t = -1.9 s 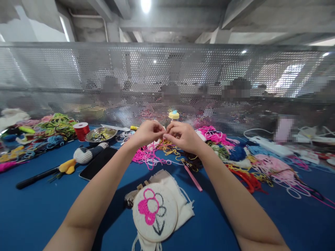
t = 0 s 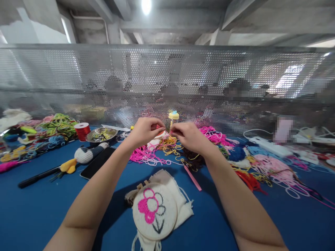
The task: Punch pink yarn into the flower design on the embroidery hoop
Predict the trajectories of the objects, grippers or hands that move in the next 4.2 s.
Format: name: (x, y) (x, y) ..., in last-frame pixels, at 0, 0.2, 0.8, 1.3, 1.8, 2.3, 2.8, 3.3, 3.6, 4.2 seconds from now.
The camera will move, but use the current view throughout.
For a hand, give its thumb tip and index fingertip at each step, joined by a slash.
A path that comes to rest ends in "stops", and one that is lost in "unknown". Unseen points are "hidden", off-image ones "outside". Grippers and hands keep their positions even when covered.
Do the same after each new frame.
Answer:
left hand: (165, 129)/(164, 131) (165, 131)/(164, 133) (163, 128)/(162, 131) (163, 128)/(163, 132) (168, 133)/(167, 136) (168, 133)/(168, 137) (166, 132)/(168, 138) (171, 132)/(171, 138) (174, 132)/(172, 140) (169, 133)/(165, 140)
right hand: (172, 134)/(172, 137) (170, 138)/(169, 140) (171, 134)/(169, 137) (172, 132)/(171, 137) (178, 125)/(175, 128) (173, 137)/(171, 141) (173, 130)/(169, 133) (173, 132)/(169, 137) (176, 127)/(171, 129) (170, 138)/(167, 145)

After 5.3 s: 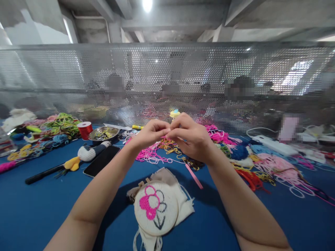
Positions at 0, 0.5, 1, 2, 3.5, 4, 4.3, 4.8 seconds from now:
pink yarn strand: (169, 132) (175, 122) (176, 120) (174, 122) (160, 114) (161, 113) (162, 113) (168, 120)
left hand: (174, 133)/(168, 138) (178, 125)/(178, 133) (171, 133)/(174, 126) (173, 123)/(173, 126) (133, 101)/(132, 104) (127, 100)/(127, 103) (127, 100)/(127, 104) (138, 112)/(139, 112)
right hand: (172, 133)/(169, 141) (179, 120)/(180, 126) (177, 120)/(176, 121) (171, 124)/(173, 125) (181, 118)/(182, 122) (183, 118)/(184, 121) (184, 119)/(187, 123) (191, 130)/(190, 132)

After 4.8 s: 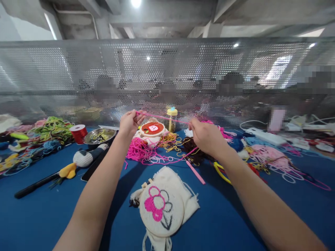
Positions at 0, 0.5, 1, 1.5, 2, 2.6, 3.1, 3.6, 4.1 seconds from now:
pink punch needle: (195, 172) (195, 172) (197, 174) (183, 156) (162, 135) (162, 136) (168, 140) (173, 145) (174, 146)
pink yarn strand: (167, 119) (199, 154) (214, 186) (210, 184) (208, 184) (207, 182) (206, 183) stops
left hand: (136, 111)/(137, 112) (171, 139)/(173, 141) (189, 176)/(200, 175) (179, 157)/(184, 157) (157, 136)/(163, 135) (158, 137)/(166, 135) (166, 142)/(173, 141) (171, 146)/(178, 145) (171, 148)/(176, 146)
right hand: (192, 127)/(190, 130) (227, 172)/(224, 175) (233, 176)/(231, 182) (234, 177)/(232, 183) (238, 179)/(232, 183) (240, 181)/(232, 179) (238, 181)/(230, 180) stops

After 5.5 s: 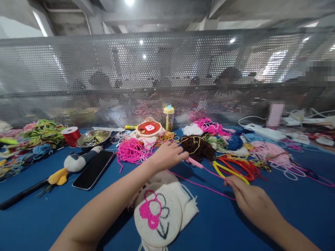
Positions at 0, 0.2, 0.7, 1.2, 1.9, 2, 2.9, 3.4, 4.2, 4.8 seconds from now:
pink punch needle: (191, 160) (178, 151) (209, 178) (210, 169) (219, 162) (222, 161) (185, 184) (182, 187) (182, 187) (181, 151)
pink yarn strand: (205, 187) (206, 187) (209, 189) (205, 187) (205, 183) (206, 184) (179, 173) (196, 179) (202, 179) (190, 177)
left hand: (183, 157)/(184, 156) (172, 147)/(173, 147) (196, 170)/(196, 169) (183, 157)/(182, 157) (150, 138)/(154, 138) (148, 138)/(152, 137) (165, 146)/(168, 151) (169, 146)/(167, 153) (148, 146)/(146, 152) (140, 135)/(145, 138)
right hand: (232, 183)/(224, 185) (234, 182)/(227, 184) (225, 185)/(219, 186) (225, 178)/(221, 177) (236, 170)/(233, 180) (238, 169)/(235, 179) (199, 182)/(200, 191) (187, 133)/(184, 137) (186, 174)/(186, 168) (181, 154)/(180, 157)

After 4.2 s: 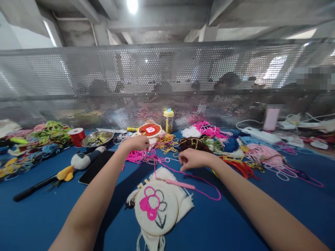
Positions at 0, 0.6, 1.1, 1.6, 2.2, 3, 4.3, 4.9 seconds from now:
pink punch needle: (180, 184) (178, 151) (175, 137) (182, 145) (185, 142) (175, 142) (203, 135) (214, 131)
pink yarn strand: (196, 176) (185, 174) (185, 171) (190, 171) (190, 173) (196, 168) (190, 178) (193, 174)
left hand: (148, 146)/(146, 151) (141, 136)/(145, 139) (134, 123)/(138, 124) (129, 122)/(134, 121) (145, 133)/(145, 135) (176, 156)/(171, 163) (170, 145)/(166, 150) (162, 140)/(160, 143)
right hand: (182, 171)/(183, 167) (177, 153)/(177, 156) (185, 136)/(182, 140) (193, 142)/(196, 145) (194, 129)/(201, 138) (205, 125)/(214, 137) (217, 121)/(218, 130) (230, 114)/(225, 126)

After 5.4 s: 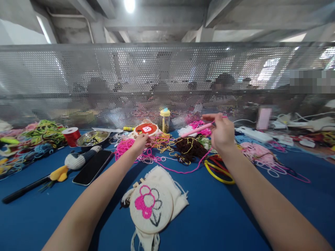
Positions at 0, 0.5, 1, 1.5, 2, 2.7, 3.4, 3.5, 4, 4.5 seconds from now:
pink punch needle: (197, 130) (167, 140) (160, 152) (164, 159) (167, 161) stops
thin wire needle threader: hidden hidden hidden hidden hidden (206, 130) (227, 113) (224, 115) stops
left hand: (150, 133)/(153, 134) (153, 137)/(155, 138) (150, 135)/(151, 135) (160, 137)/(158, 139) (168, 141)/(165, 143) (166, 138)/(164, 140) (169, 137)/(165, 140) (170, 138)/(166, 141) (171, 139)/(167, 141) (172, 145)/(168, 142)
right hand: (218, 110)/(205, 117) (215, 109)/(204, 118) (190, 136)/(201, 147) (190, 157)/(190, 153) (193, 157)/(193, 153) (206, 136)/(205, 139) (179, 137)/(176, 141) (178, 138)/(175, 143) stops

